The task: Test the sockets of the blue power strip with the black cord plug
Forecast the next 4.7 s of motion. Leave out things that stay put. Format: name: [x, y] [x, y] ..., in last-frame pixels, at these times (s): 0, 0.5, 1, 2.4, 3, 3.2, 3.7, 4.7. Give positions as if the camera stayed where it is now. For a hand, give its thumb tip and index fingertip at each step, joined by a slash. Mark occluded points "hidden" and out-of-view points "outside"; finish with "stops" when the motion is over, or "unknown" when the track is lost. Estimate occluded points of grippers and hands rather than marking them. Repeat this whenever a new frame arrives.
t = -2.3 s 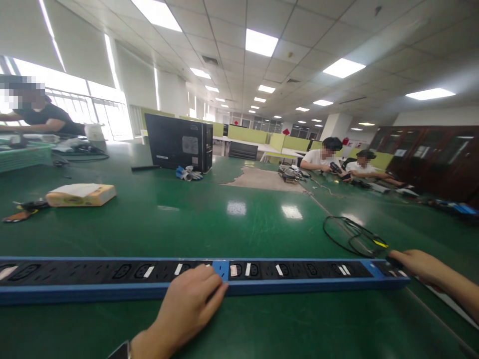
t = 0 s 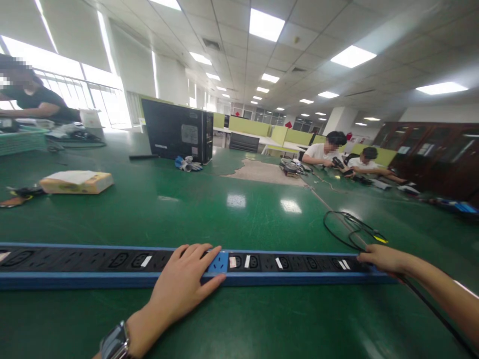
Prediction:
black power cord with plug: [367, 255] [363, 256] [362, 259] [330, 261] [329, 258] [325, 246] [311, 251] [274, 262]
right hand: [357, 257]/[366, 261] [353, 261]/[362, 262] [351, 260]/[362, 264] [318, 257]/[328, 262] [320, 255]/[331, 260] [316, 247]/[329, 255] [297, 248]/[311, 258] [265, 257]/[281, 268]

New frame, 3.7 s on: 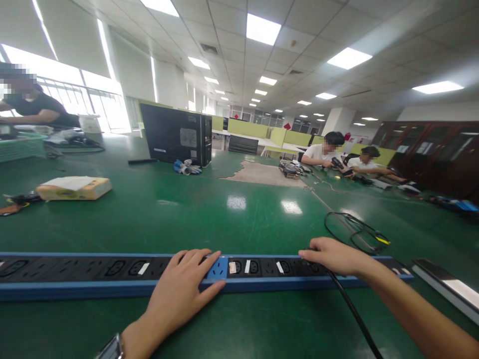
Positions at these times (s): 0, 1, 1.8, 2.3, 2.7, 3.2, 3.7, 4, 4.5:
black power cord with plug: [312, 254] [275, 267] [269, 268] [271, 267] [270, 267] [282, 257] [214, 260] [216, 265] [218, 268]
left hand: [222, 281]/[222, 254] [221, 281]/[221, 253] [220, 281]/[221, 253] [286, 290]/[290, 307] [282, 276]/[289, 291] [294, 279]/[298, 296] [217, 263]/[215, 287] [222, 272]/[219, 297] [226, 275]/[226, 295]
right hand: [298, 251]/[313, 262] [265, 262]/[282, 272] [259, 265]/[272, 265] [267, 242]/[274, 267] [275, 247]/[279, 262] [279, 247]/[280, 263] [274, 249]/[279, 265] stops

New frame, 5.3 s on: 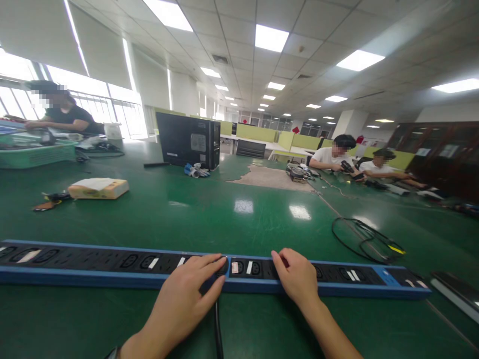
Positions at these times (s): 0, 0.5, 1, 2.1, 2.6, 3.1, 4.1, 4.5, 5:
left hand: [223, 280]/[227, 262] [224, 283]/[216, 305] [226, 273]/[227, 284] stops

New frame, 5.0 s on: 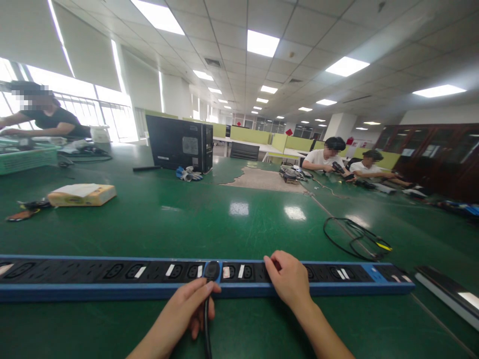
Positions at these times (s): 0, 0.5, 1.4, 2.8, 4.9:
black power cord with plug: [213, 270] [212, 270] [213, 270] [213, 270] [152, 270]
left hand: [217, 280]/[219, 291] [217, 280]/[219, 290] [218, 280]/[219, 291] [217, 280]/[220, 293] [153, 272]/[136, 306]

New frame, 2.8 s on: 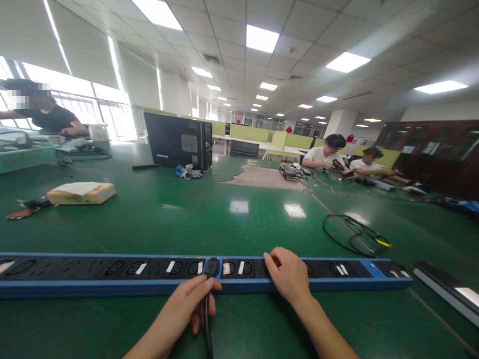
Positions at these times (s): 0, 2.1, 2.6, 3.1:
black power cord with plug: [213, 266] [152, 267] [154, 267] [137, 252]
left hand: [217, 276]/[220, 289] [153, 269]/[137, 302] [154, 266]/[147, 291] [132, 255]/[127, 285]

